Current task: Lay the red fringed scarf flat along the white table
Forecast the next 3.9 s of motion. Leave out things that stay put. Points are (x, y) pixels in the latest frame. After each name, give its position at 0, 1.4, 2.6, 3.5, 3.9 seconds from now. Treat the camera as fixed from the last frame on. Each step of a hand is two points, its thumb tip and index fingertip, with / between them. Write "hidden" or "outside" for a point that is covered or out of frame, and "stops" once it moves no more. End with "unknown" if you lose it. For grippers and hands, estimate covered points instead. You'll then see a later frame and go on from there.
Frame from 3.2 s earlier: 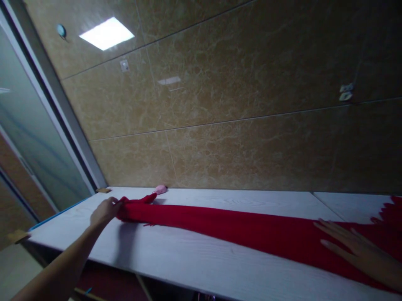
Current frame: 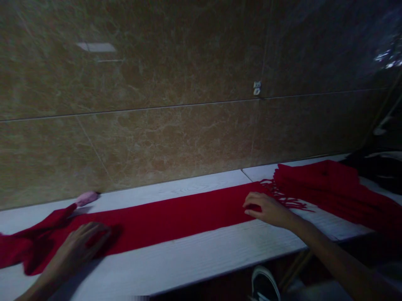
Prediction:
red fringed scarf: (148, 224) (151, 220) (140, 226) (132, 229) (131, 229)
left hand: (110, 238)/(115, 235) (136, 237)/(135, 242) (225, 234)/(226, 222) (219, 219)/(219, 224) (219, 221)/(218, 225)
right hand: (244, 209)/(242, 209) (252, 207)/(249, 210) (251, 209)/(251, 216) (240, 215)/(237, 211) (241, 218)/(233, 214)

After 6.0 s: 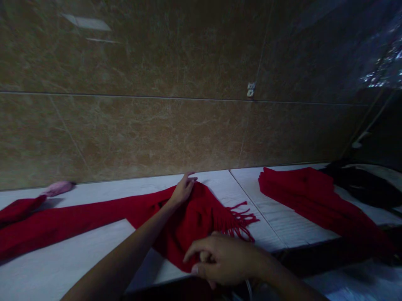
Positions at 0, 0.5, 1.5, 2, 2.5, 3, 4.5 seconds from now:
red fringed scarf: (119, 211) (114, 212) (133, 208) (147, 211) (151, 213) (142, 218) (155, 216)
left hand: (195, 179)/(195, 174) (216, 251)/(209, 220) (214, 253)/(225, 255) (245, 256)/(254, 256) (194, 224)/(201, 213) (187, 247)/(194, 223) (16, 256)/(36, 252)
right hand: (195, 271)/(185, 264) (208, 205)/(216, 198) unknown

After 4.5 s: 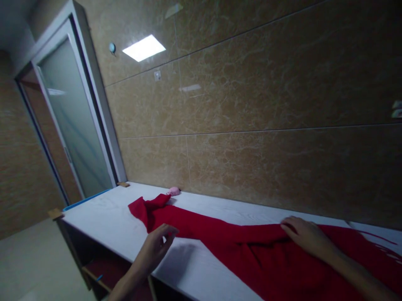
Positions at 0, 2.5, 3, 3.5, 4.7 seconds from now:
red fringed scarf: (242, 247) (241, 234) (208, 230) (243, 239) (264, 233)
right hand: (282, 226)/(278, 229) (204, 214)/(202, 209) (219, 220)/(210, 219) (276, 222)/(275, 224) (232, 231)/(232, 236)

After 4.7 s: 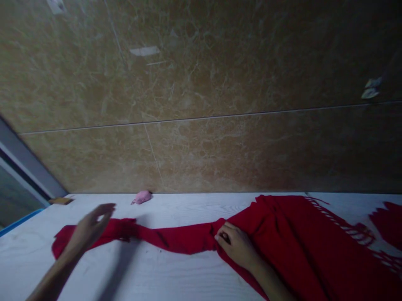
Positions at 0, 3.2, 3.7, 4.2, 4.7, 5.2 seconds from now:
red fringed scarf: (251, 230) (244, 240) (246, 239) (254, 240) (256, 242) (263, 248)
left hand: (114, 209)/(113, 210) (168, 247)/(157, 251) (169, 196)/(166, 204) (192, 199)/(191, 204) (175, 258)/(170, 253) (178, 244)/(180, 246)
right hand: (218, 236)/(219, 242) (194, 267)/(190, 264) unknown

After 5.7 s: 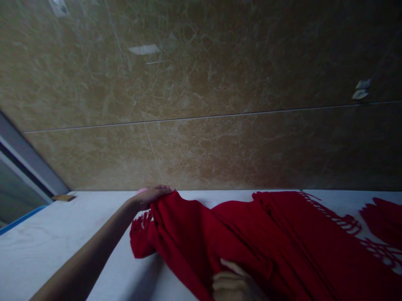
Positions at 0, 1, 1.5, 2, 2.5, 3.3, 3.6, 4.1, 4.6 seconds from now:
red fringed scarf: (261, 238) (258, 238) (260, 236) (268, 236) (268, 241) (268, 238) (274, 240) (273, 240) (280, 239)
left hand: (176, 190)/(174, 193) (192, 225)/(187, 227) unknown
right hand: (214, 293)/outside (207, 226)/(198, 225) (230, 255)/(220, 253) (254, 225)/(244, 221) (206, 253)/(200, 258) (223, 261)/(216, 267) (227, 252)/(222, 259) (236, 256)/(229, 255) (249, 252)/(242, 252)

